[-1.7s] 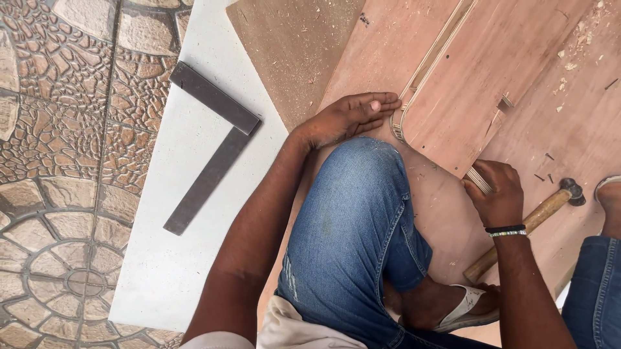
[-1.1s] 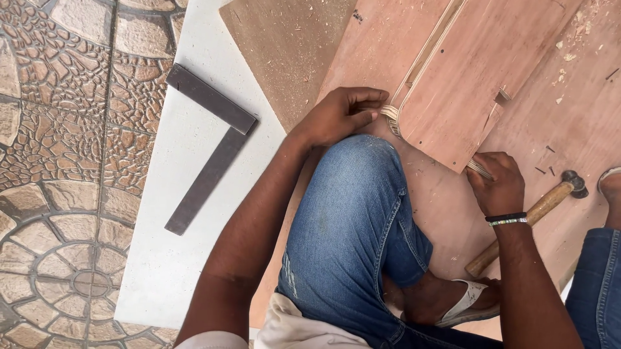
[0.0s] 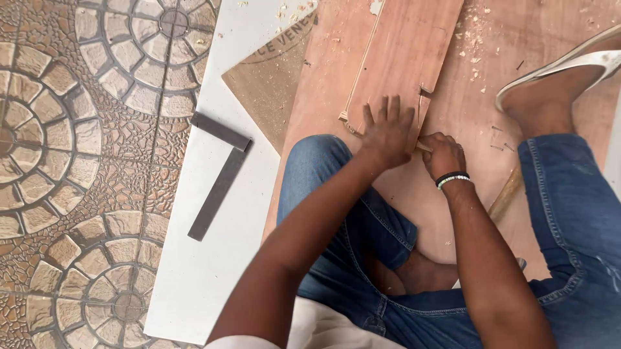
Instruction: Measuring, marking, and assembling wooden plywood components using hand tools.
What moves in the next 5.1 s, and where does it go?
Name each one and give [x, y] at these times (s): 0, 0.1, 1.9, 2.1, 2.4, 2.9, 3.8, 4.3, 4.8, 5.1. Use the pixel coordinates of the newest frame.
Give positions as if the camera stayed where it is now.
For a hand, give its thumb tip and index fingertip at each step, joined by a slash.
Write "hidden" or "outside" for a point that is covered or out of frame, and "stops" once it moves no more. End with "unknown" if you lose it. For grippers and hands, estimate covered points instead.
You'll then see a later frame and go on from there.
long hollow plywood panel: [403, 63] [407, 55] [418, 53] [417, 48] [427, 53] [435, 62] [407, 78] [402, 70] [437, 77] [474, 103]
narrow plywood strip: [423, 146] [427, 147] [443, 137] [443, 137] [443, 137] [443, 137] [443, 137] [443, 137] [443, 161] [443, 177]
light blue pen: hidden hidden hidden hidden [490, 32] [478, 117] [453, 136] [435, 130] [455, 129] [483, 147]
left hand: [408, 160]/[408, 108] [415, 171]/[423, 112] [422, 139]/[411, 99] [423, 134]/[413, 101] [413, 130]/[410, 96] [404, 75]/[372, 62] [375, 87]/[351, 94] [382, 79]/[360, 90] [423, 89]/[395, 76] [488, 136]/[454, 111]

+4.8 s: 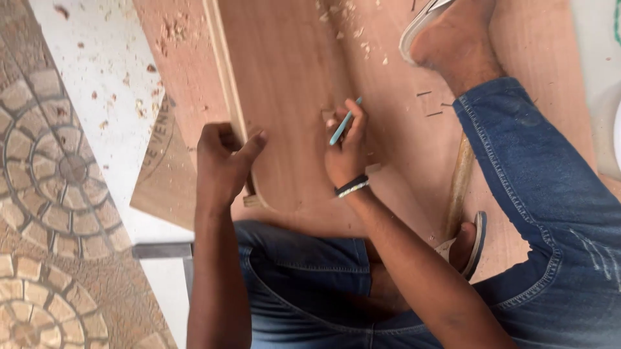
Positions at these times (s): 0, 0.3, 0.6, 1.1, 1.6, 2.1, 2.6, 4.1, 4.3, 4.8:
long hollow plywood panel: [281, 97] [336, 96] [334, 92] [331, 86] [334, 86] [344, 95] [341, 98] [363, 96] [367, 102] [342, 102]
narrow plywood strip: [334, 179] [343, 195] [385, 170] [350, 146] [345, 150] [354, 183] [368, 182] [388, 158] [395, 172] [372, 184]
light blue pen: [344, 122] [385, 122] [381, 132] [386, 131] [375, 150] [388, 184] [393, 181] [349, 237] [358, 234] [316, 225]
left hand: [263, 132]/[237, 130] [348, 143]/[314, 125] [372, 137]/[325, 94] [342, 117]/[317, 87] [364, 179]/[322, 127] [373, 184]/[322, 135] [371, 191]/[359, 163] [347, 156]/[369, 155] [361, 178]/[375, 169] [397, 209]/[374, 167]
right hand: [329, 124]/[345, 106] [376, 118]/[387, 96] [372, 109]/[367, 99] [379, 128]/[358, 111] [349, 160]/[345, 140] [357, 194]/[353, 169] [366, 192]/[360, 169] [352, 250]/[348, 210] [353, 229]/[358, 209] [331, 200]/[326, 197]

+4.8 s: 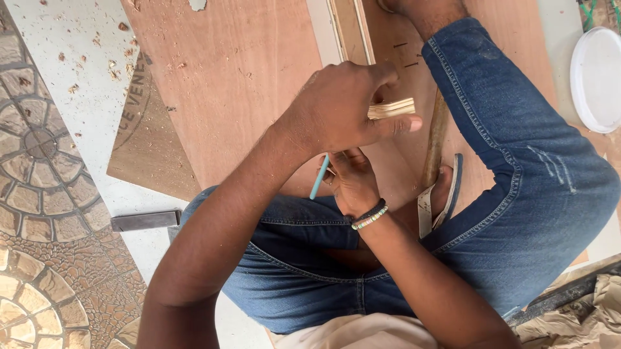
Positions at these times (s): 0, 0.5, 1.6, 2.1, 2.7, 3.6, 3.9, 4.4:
narrow plywood strip: [390, 110] [395, 102] [397, 106] [391, 98] [391, 97] [381, 88] [378, 88] [377, 81]
light blue pen: [320, 175] [319, 167] [332, 170] [325, 172] [322, 173] [392, 106] [385, 107] [388, 109]
left hand: [419, 131]/[386, 99] [420, 114]/[384, 107] [415, 119]/[377, 101] [411, 114]/[377, 90] [410, 113]/[375, 93] [405, 103]/[375, 92] [403, 101]/[376, 85] [400, 94]/[374, 76]
right hand: [335, 147]/[329, 146] [340, 143]/[332, 146] [350, 143]/[340, 146] [344, 146]/[334, 149] [342, 146]/[334, 148] [405, 118]/[399, 98] [399, 116]/[386, 101] [401, 118]/[388, 105]

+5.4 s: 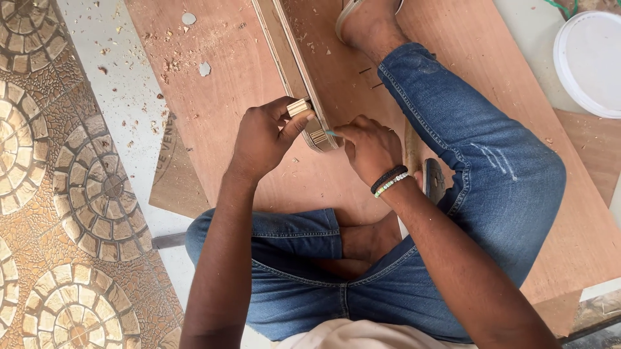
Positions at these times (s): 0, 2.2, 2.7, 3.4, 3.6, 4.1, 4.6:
long hollow plywood panel: [288, 63] outside outside outside outside outside outside
narrow plywood strip: [298, 109] [177, 172] [211, 152] [217, 139] [219, 148] [219, 29] [259, 157]
left hand: [313, 115]/[301, 107] [225, 88]/[197, 80] [208, 88]/[203, 92] [214, 77]/[215, 83] [214, 66]/[217, 86] [226, 12]/[230, 36] [238, 102]/[243, 98]

